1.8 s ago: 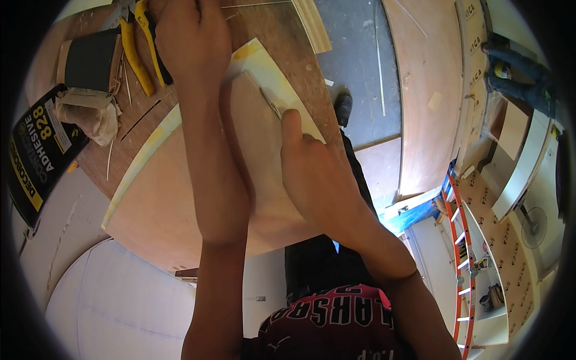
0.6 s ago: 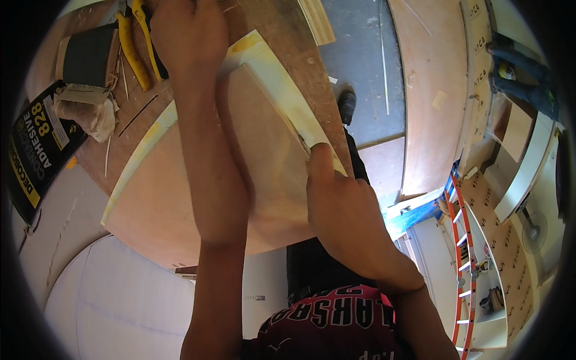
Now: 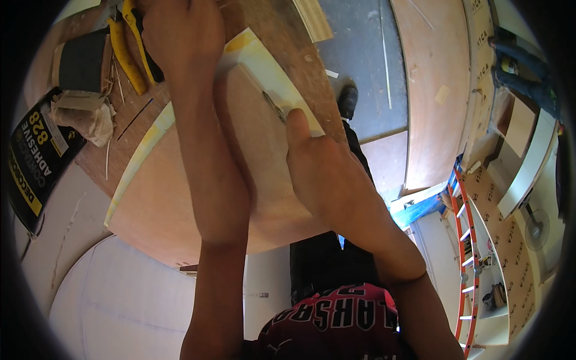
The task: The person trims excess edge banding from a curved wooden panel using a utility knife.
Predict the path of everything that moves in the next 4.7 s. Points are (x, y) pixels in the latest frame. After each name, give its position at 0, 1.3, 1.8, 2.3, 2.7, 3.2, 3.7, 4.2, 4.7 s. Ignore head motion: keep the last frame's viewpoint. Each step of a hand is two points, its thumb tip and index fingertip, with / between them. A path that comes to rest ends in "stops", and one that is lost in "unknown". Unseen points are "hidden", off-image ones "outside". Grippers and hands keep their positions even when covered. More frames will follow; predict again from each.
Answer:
metal utility knife: (279, 112) (325, 181) (337, 203) (346, 221) (329, 215) (330, 160) (224, 59) (216, 54) (260, 95)
right hand: (305, 153)/(307, 140) (335, 211)/(338, 194) (345, 226)/(348, 212) (350, 236)/(354, 222) (341, 219)/(334, 204) (330, 184)/(330, 153) (250, 93)/(249, 80) (244, 91)/(244, 78) (285, 134)/(285, 121)

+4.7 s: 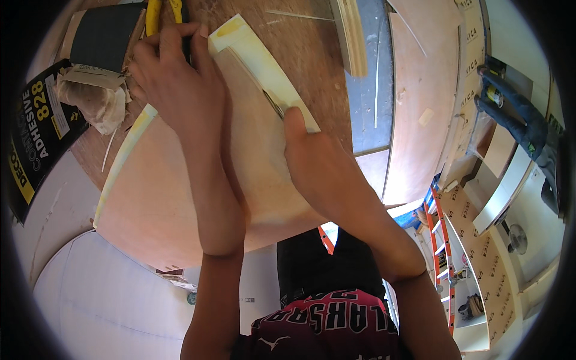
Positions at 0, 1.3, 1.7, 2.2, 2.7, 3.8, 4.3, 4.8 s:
metal utility knife: (278, 109) (272, 95) (266, 90) (312, 159) (295, 135) (327, 181) (345, 217) (325, 205)
left hand: (204, 30)/(196, 29) (215, 28)/(206, 27) (220, 27)/(204, 23) (217, 25)/(199, 20) (211, 21)/(192, 13) (200, 13)/(172, 1) unknown
right hand: (298, 147)/(300, 136) (291, 129)/(292, 120) (288, 126)/(292, 118) (326, 191)/(327, 177) (313, 170)/(314, 155) (335, 207)/(339, 195) (351, 234)/(353, 225) (332, 217)/(336, 202)

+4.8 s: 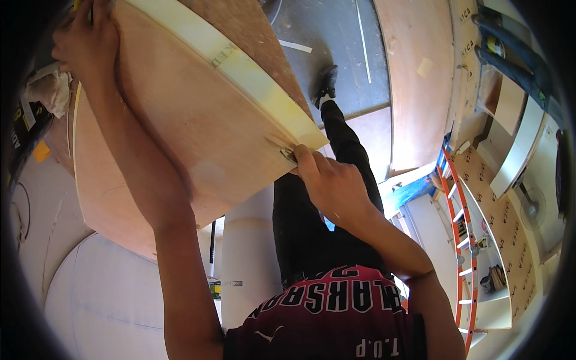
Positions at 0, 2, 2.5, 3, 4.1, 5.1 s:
metal utility knife: (289, 155) (351, 192) (272, 125) (334, 187) (296, 146) (249, 100)
right hand: (302, 170)/(303, 149) (360, 211)/(361, 198) (298, 158)/(295, 132) (340, 204)/(341, 191) (319, 180)/(318, 161) (269, 134)/(266, 115)

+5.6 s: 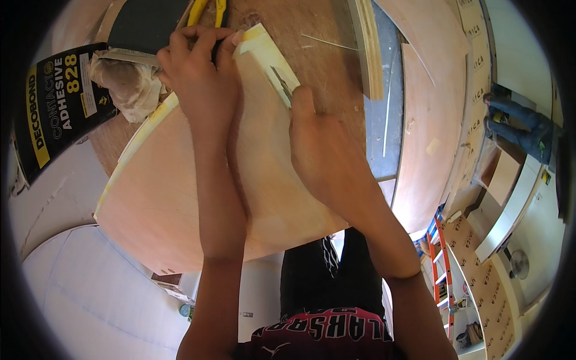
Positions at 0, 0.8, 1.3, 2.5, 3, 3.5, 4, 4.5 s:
metal utility knife: (285, 87) (263, 69) (328, 171) (290, 94) (277, 89) (281, 98) (292, 122) (308, 155)
left hand: (236, 37)/(231, 34) (239, 41)/(233, 36) (235, 43)/(231, 35) (228, 40)/(231, 37) (238, 46)/(236, 36) (240, 44)/(237, 35) (234, 45)/(241, 34) (249, 34)/(237, 32)
right hand: (298, 123)/(305, 118) (280, 106)/(283, 95) (340, 199)/(344, 192) (291, 114)/(298, 96) (288, 123)/(290, 92) (298, 128)/(297, 113) (309, 156)/(308, 140) (322, 189)/(322, 172)

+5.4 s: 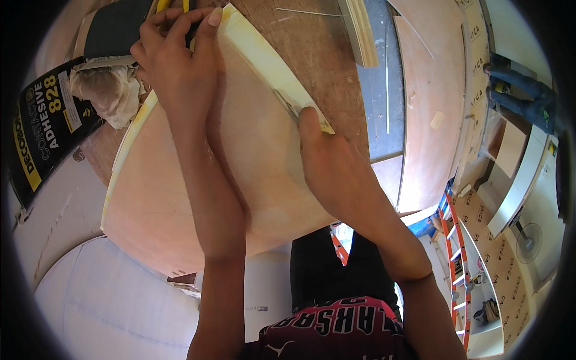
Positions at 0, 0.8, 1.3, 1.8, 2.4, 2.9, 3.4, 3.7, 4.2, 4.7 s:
metal utility knife: (293, 111) (311, 140) (349, 158) (368, 111) outside (460, 51) (372, 170) (341, 158) (393, 192) (146, 182)
plywood panel: (216, 171) (216, 171) (216, 171) (216, 171) (207, 186) (205, 176) (200, 177) (188, 186) (227, 192) (225, 199)
pale yellow edge banding strip: (288, 85) (288, 85) (301, 110) (298, 78) outside (324, 21) (322, 64) (322, 64) (335, 58) (311, 21)
left hand: (222, 15)/(205, 12) (215, 16)/(199, 12) (205, 12)/(203, 6) (184, 101)/(165, 80) (228, 202)/(202, 185) (202, 260)/(192, 274) (217, 239)/(214, 232) (215, 237)/(207, 238) (243, 254)/(231, 251) (246, 257)/(236, 253)
right hand: (312, 146)/(313, 134) (331, 175)/(328, 159) (333, 158)/(352, 137) (381, 135)/(379, 119) outside (455, 66)/(453, 39) (368, 174)/(357, 157) (342, 168)/(336, 149) (388, 185)/(379, 172) (152, 186)/(147, 174)

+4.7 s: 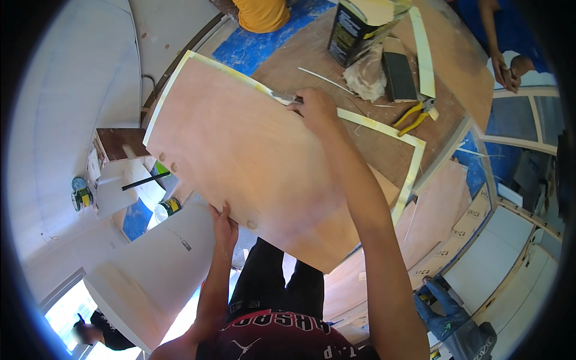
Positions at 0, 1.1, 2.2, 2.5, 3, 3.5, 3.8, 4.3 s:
metal utility knife: (292, 99) (326, 105) (307, 119) (308, 121) (316, 125) (307, 116) (310, 120) (355, 120)
plywood panel: (261, 162) (270, 138) (262, 121) (262, 121) (262, 121) (262, 121) (262, 121) (242, 116)
pale yellow edge banding strip: (414, 166) (382, 138) (359, 116) (358, 114) (355, 112) (358, 117) (360, 117) (344, 116)
left hand: (226, 203)/(215, 193) (288, 94)/(288, 91) (290, 92)/(292, 87) stops
right hand: (291, 106)/(298, 99) (321, 111)/(332, 98) (325, 130)/(321, 122) (328, 131)/(323, 124) (332, 131)/(329, 125) (324, 127)/(321, 117) (325, 130)/(323, 123) (351, 124)/(349, 106)

